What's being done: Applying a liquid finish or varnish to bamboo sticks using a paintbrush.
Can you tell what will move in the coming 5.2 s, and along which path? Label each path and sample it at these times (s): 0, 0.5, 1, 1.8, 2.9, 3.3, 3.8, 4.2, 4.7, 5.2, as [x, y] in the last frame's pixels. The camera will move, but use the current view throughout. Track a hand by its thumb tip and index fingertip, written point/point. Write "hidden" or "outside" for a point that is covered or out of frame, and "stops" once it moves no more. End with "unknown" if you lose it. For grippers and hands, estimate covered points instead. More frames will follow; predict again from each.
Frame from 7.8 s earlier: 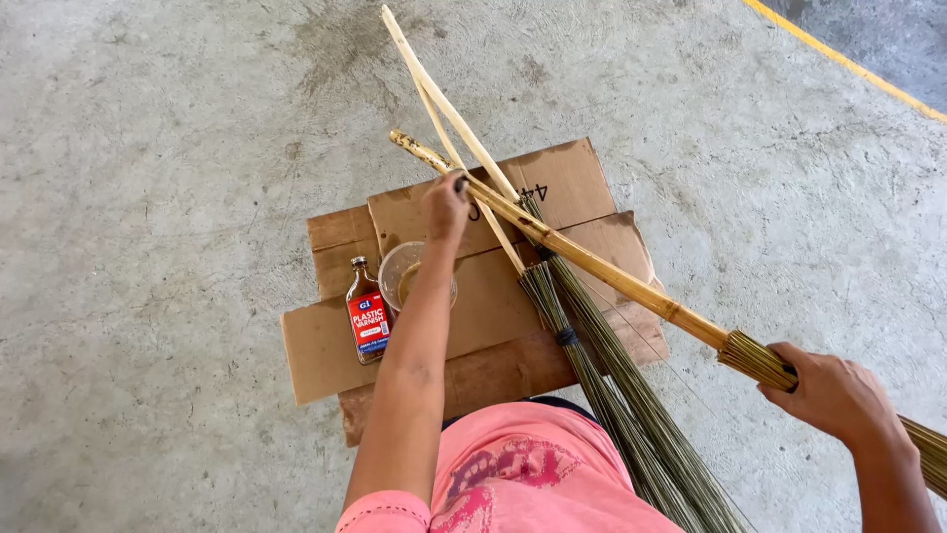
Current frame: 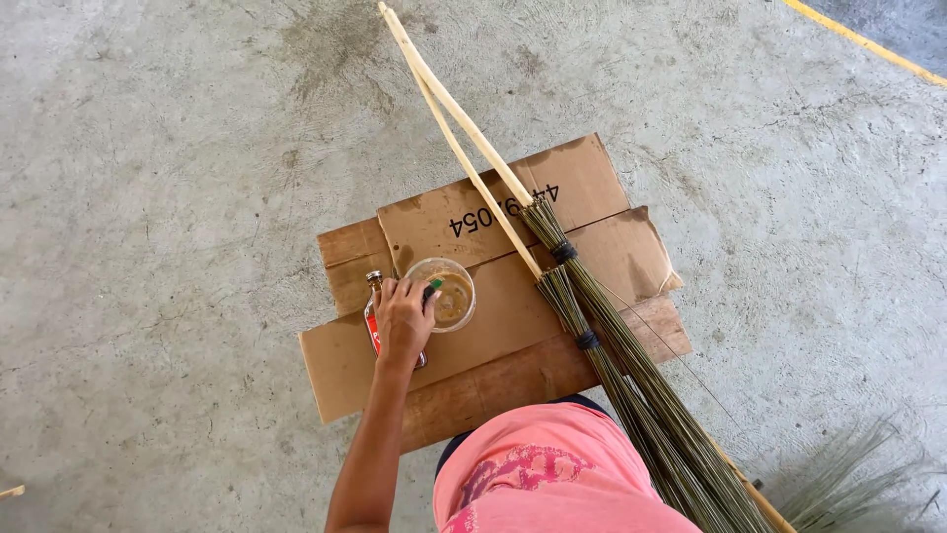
green and black paintbrush: [431, 289] [418, 292] [408, 292] [381, 299] [388, 288] [407, 277] [397, 274] [365, 284] [357, 294] [393, 304]
broom with pale handle: [545, 281] [545, 281] [545, 281] [523, 275] [511, 267] [509, 264] [516, 269] [515, 274] [509, 294] [497, 297]
left hand: [437, 294]/[426, 288] [424, 296]/[410, 290] [415, 295]/[402, 283] [381, 298]/[369, 293] [389, 284]/[377, 276] [413, 273]/[403, 274] [403, 271]/[392, 269] [346, 276]/[351, 284] [318, 300]/[325, 300] [368, 310]/[367, 300]

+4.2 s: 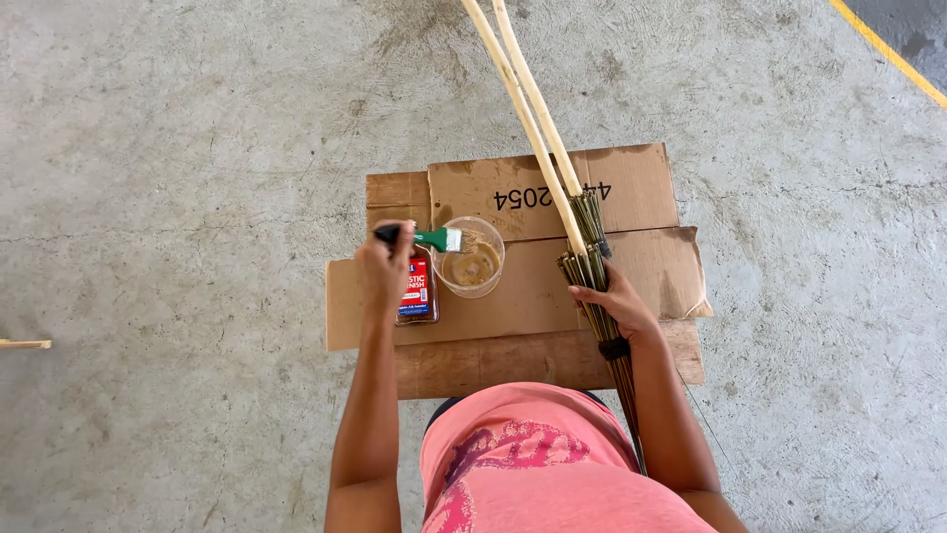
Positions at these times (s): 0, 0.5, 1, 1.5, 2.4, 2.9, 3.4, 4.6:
green and black paintbrush: [426, 238] [416, 245] [455, 256] [423, 266] [432, 271] [428, 272] [428, 270] [392, 240]
broom with pale handle: [579, 258] [568, 275] [557, 274] [592, 323] [523, 277] [567, 339] [570, 334] [571, 356]
left hand: [412, 225]/[413, 236] [381, 241]/[386, 243] [432, 254]/[433, 246] [402, 252]/[405, 259] [418, 259]/[417, 262] [417, 261]/[414, 264] [415, 260]/[412, 255] [382, 232]/[372, 232]
right hand: [572, 290]/[579, 266] [562, 315]/[568, 286] [550, 315]/[555, 283] [598, 364]/[615, 320] [522, 286]/[532, 259] [557, 320]/[557, 318] [545, 220]/[531, 232] [545, 280]/[532, 284]

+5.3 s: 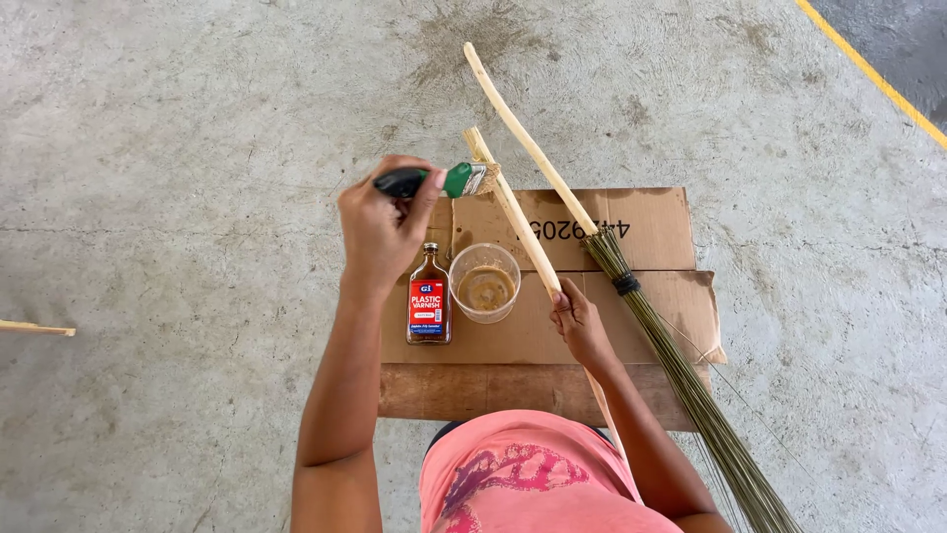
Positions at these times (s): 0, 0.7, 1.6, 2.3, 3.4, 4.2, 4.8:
green and black paintbrush: [444, 181] [443, 160] [438, 190] [425, 205] [425, 213] [467, 201] [443, 177]
broom with pale handle: [570, 318] [572, 318] [565, 314] [568, 303] [561, 296] [556, 287] [570, 337]
left hand: [439, 175]/[433, 178] [439, 158]/[428, 162] [424, 182]/[420, 186] [417, 206]/[415, 209] [419, 211]/[411, 230] [471, 209]/[461, 237] [448, 188]/[441, 215]
right hand: [554, 292]/[544, 287] [557, 293]/[548, 299] [552, 300]/[549, 287] [562, 282]/[550, 293] [554, 273]/[545, 285] stops

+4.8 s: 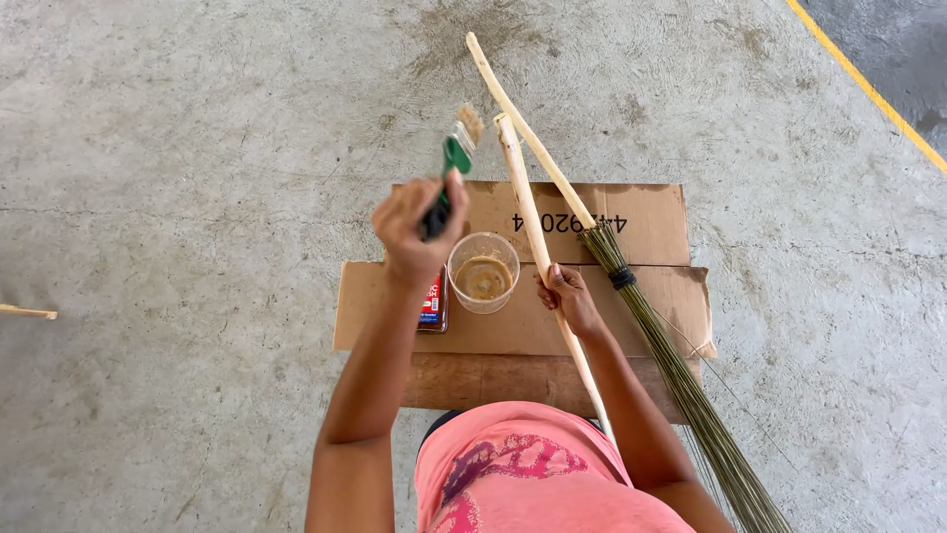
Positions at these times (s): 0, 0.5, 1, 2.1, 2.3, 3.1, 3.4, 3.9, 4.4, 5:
green and black paintbrush: [451, 166] [497, 177] [502, 162] [497, 209] [458, 185] [480, 266] [482, 271] [447, 248] [445, 208] [470, 224]
broom with pale handle: [568, 333] [568, 335] [566, 335] [562, 339] [562, 339] [596, 326] [597, 326] [598, 324] [577, 316] [563, 292]
left hand: [457, 178]/[448, 204] [496, 179]/[481, 198] [508, 159]/[492, 180] [500, 212]/[484, 240] [461, 195]/[454, 218] [487, 268]/[481, 259] [483, 275]/[477, 266] [435, 241]/[431, 247] [437, 214]/[429, 226] [470, 226]/[461, 246]
right hand: [554, 263]/[538, 282] [566, 257]/[550, 284] [563, 261]/[547, 288] [540, 268]/[525, 285] [532, 273]/[521, 287] [559, 266]/[555, 270] [563, 269]/[555, 264] [564, 270]/[561, 259] [546, 282]/[548, 271] [540, 283]/[546, 264]

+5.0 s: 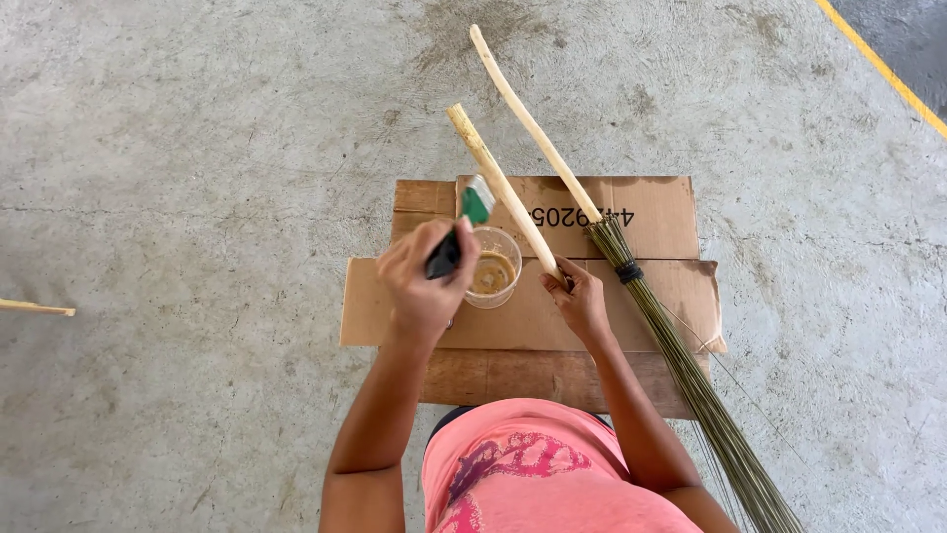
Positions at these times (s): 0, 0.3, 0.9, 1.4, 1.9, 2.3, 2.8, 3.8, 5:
green and black paintbrush: [466, 219] [448, 176] [447, 207] [469, 226] [476, 217] [448, 184] [464, 177] [527, 182] [465, 177]
broom with pale handle: [564, 287] [564, 288] [562, 279] [566, 287] [566, 291] [567, 293] [575, 326] [582, 329] [584, 330]
left hand: [467, 221]/[458, 240] [455, 185]/[447, 200] [440, 209]/[434, 223] [459, 237]/[455, 247] [470, 231]/[464, 246] [441, 200]/[439, 211] [455, 192]/[452, 204] [535, 183]/[520, 202] [463, 162]/[454, 179]
right hand: [541, 278]/[547, 259] [541, 279]/[553, 263] [551, 270]/[551, 269] [559, 258]/[551, 272] [560, 258]/[548, 276] [556, 259]/[549, 270] [562, 257]/[550, 268] [582, 248]/[563, 267] [579, 250]/[566, 266]

